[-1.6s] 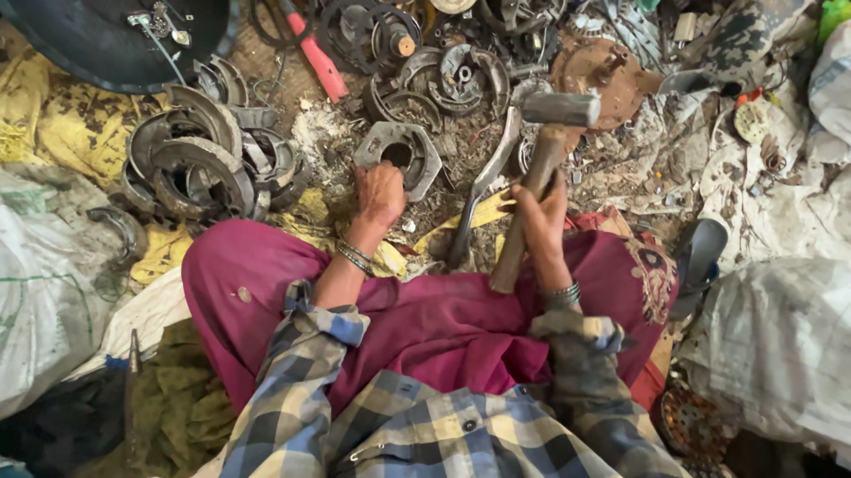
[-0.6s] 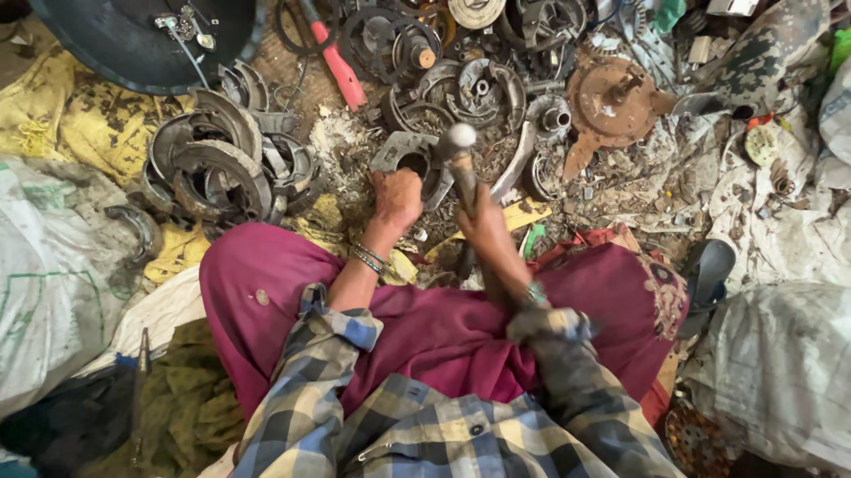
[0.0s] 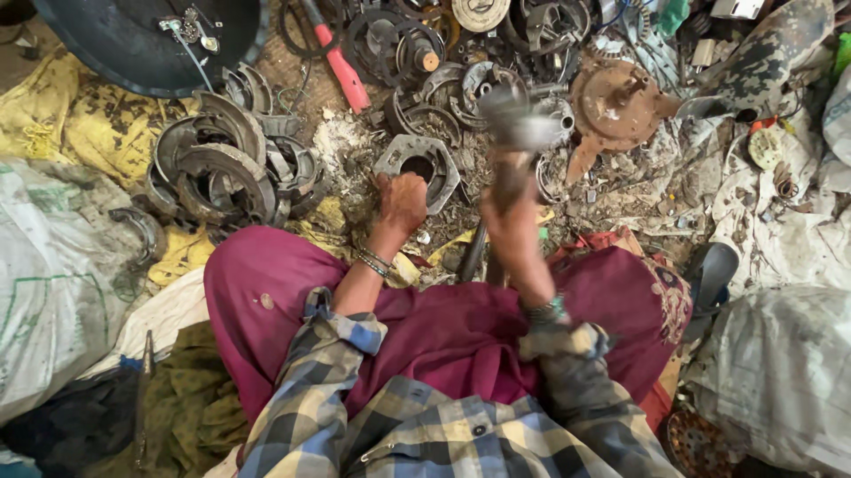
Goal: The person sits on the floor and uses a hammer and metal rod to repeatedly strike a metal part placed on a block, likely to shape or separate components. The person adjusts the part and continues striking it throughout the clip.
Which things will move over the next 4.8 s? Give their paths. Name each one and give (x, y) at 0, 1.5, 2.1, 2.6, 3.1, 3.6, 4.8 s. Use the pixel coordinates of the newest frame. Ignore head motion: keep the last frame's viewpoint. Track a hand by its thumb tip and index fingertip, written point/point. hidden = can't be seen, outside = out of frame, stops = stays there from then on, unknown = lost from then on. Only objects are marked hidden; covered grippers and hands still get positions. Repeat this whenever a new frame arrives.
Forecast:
wooden-handled sledge hammer: (513, 166) (469, 190) (495, 185) (587, 164) (495, 183) (476, 194) (594, 197)
curved metal brake shoe: (433, 175) (428, 170) (430, 165) stops
left hand: (413, 195)/(418, 198) (418, 200)/(416, 196) (414, 200)/(416, 199) (425, 197)/(420, 193) (424, 200)/(416, 193) (433, 202)/(420, 195) (422, 183)/(419, 181)
right hand: (487, 194)/(510, 174) (461, 222)/(479, 204) (477, 210)/(503, 191) (528, 196)/(569, 178) (481, 216)/(505, 194) (470, 223)/(489, 203) (531, 216)/(598, 213)

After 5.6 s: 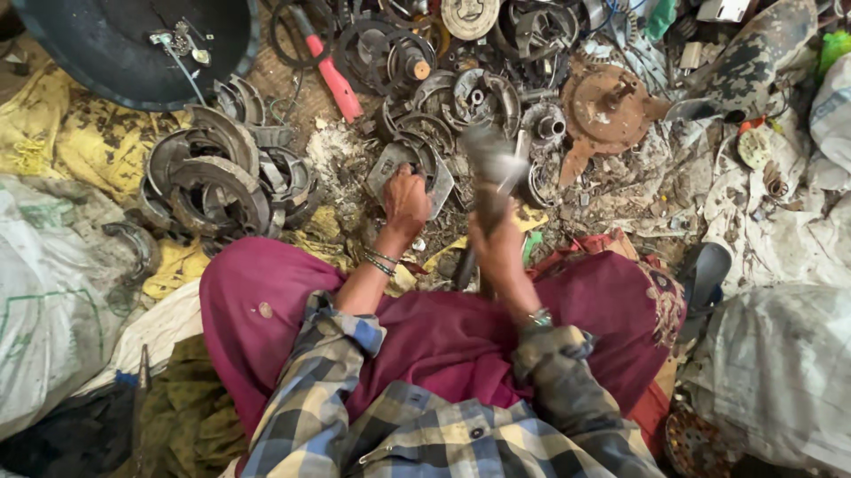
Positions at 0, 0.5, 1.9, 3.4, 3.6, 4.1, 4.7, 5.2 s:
wooden-handled sledge hammer: (491, 194) (554, 192) (557, 201) (487, 210) (487, 208) (490, 209) (526, 191) (516, 187)
curved metal brake shoe: (423, 158) (424, 158) (417, 151) (410, 148) (418, 160) (424, 171) stops
left hand: (430, 193)/(420, 186) (430, 193)/(425, 179) (431, 192)/(419, 180) (421, 148)/(405, 136) (425, 184)/(414, 161) (415, 198)/(414, 193) (418, 203)/(418, 204) (420, 199)/(418, 204)
right hand: (473, 220)/(491, 203) (514, 219)/(550, 196) (504, 217)/(528, 204) (472, 226)/(484, 222) (474, 226)/(487, 221) (478, 221)/(481, 222) (488, 218)/(522, 196) (492, 220)/(519, 191)

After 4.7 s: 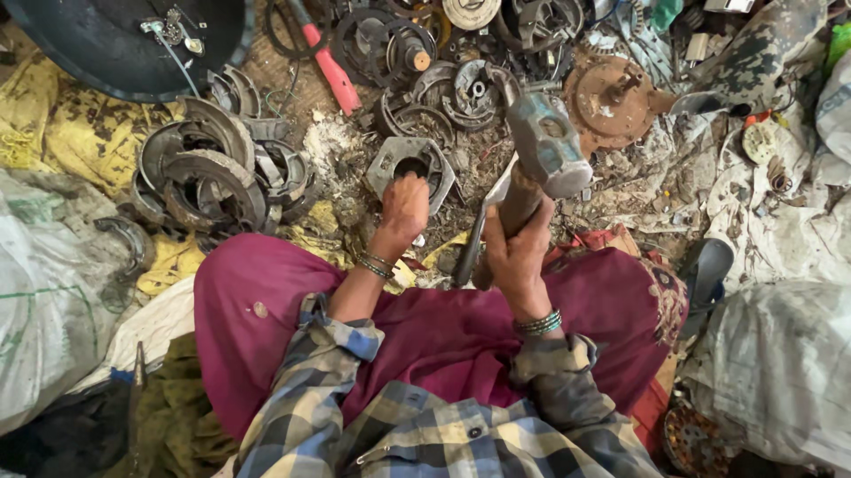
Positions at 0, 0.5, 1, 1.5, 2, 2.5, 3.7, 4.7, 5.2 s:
wooden-handled sledge hammer: (529, 183) (519, 180) (483, 189) (475, 187) (578, 173) (518, 178) (481, 200) (555, 177) (494, 189)
left hand: (419, 194)/(419, 195) (421, 190)/(419, 195) (418, 186)/(416, 189) (419, 187)/(416, 192) (415, 188)/(414, 190) (413, 191)/(416, 193) (421, 196)/(420, 195) (441, 196)/(426, 189) (433, 194)/(419, 191)
right hand: (490, 211)/(525, 188) (495, 213)/(522, 183) (470, 215)/(490, 194) (463, 215)/(480, 195) (527, 199)/(569, 177) (496, 209)/(516, 190) (468, 224)/(487, 206) (516, 214)/(544, 195) (481, 218)/(503, 203)

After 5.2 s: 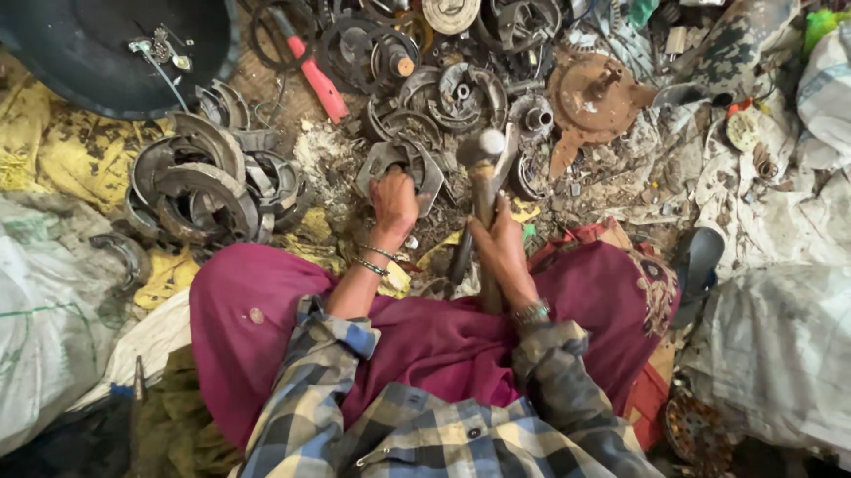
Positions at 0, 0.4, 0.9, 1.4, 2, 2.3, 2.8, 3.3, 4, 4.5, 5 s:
wooden-handled sledge hammer: (483, 189) (506, 186) (531, 175) (469, 192) (461, 201) (530, 180) (477, 187) (480, 191) (479, 193) (563, 180) (460, 200)
left hand: (425, 197)/(410, 194) (416, 199)/(412, 196) (426, 200)/(416, 194) (417, 187)/(408, 192) (410, 189)/(409, 190) (428, 199)/(415, 192) (422, 193)/(415, 189) (422, 194)/(414, 194) (428, 192)/(418, 185) (428, 190)/(418, 167) (417, 189)/(413, 180)
right hand: (472, 218)/(493, 202) (480, 216)/(504, 193) (502, 217)/(530, 189) (461, 222)/(482, 196) (455, 229)/(476, 201) (502, 218)/(529, 188) (467, 220)/(488, 203) (465, 216)/(482, 194) (467, 222)/(488, 201) (516, 211)/(547, 192) (460, 234)/(481, 209)

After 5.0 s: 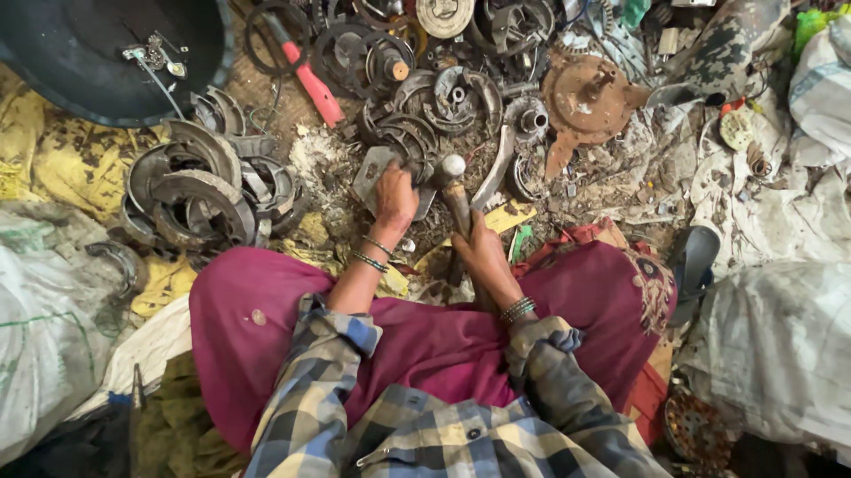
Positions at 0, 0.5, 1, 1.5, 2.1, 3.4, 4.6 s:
wooden-handled sledge hammer: (456, 202) (463, 202) (477, 194) (460, 201) (456, 209) (543, 220) (537, 194)
curved metal brake shoe: (411, 155) (402, 164) (401, 163) (402, 160) (402, 160) (418, 153) (425, 178)
left hand: (414, 191)/(409, 182) (406, 184)/(406, 179) (416, 189)/(407, 180) (405, 185)/(404, 181) (404, 182)/(404, 183) (401, 153)/(405, 154) (414, 198)/(409, 188)
right hand: (457, 235)/(477, 211) (457, 230)/(476, 206) (466, 227)/(490, 196) (454, 234)/(475, 203) (448, 237)/(466, 212) (535, 203)/(537, 205) (517, 202)/(525, 199)

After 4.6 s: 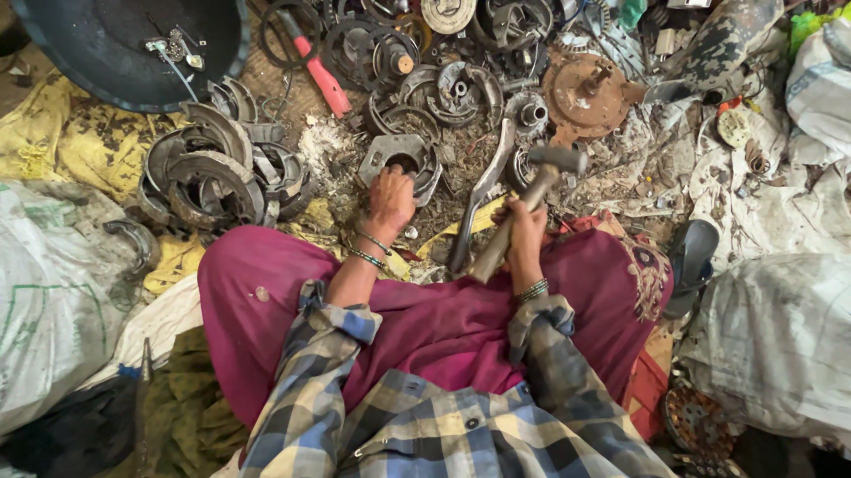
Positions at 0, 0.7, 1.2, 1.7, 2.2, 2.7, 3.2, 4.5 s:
wooden-handled sledge hammer: (536, 193) (483, 186) (457, 193) (505, 175) (491, 174) (464, 183) (470, 185) (513, 181)
curved metal brake shoe: (424, 177) (421, 173) (409, 165) (412, 165) (414, 160) (408, 159) (410, 157) (416, 154)
right hand: (515, 201)/(524, 197) (468, 221)/(489, 196) (457, 221)/(472, 201) (475, 208)/(495, 191) (471, 209)/(495, 182) (456, 217)/(477, 195) (453, 211)/(472, 191) (482, 212)/(510, 187)

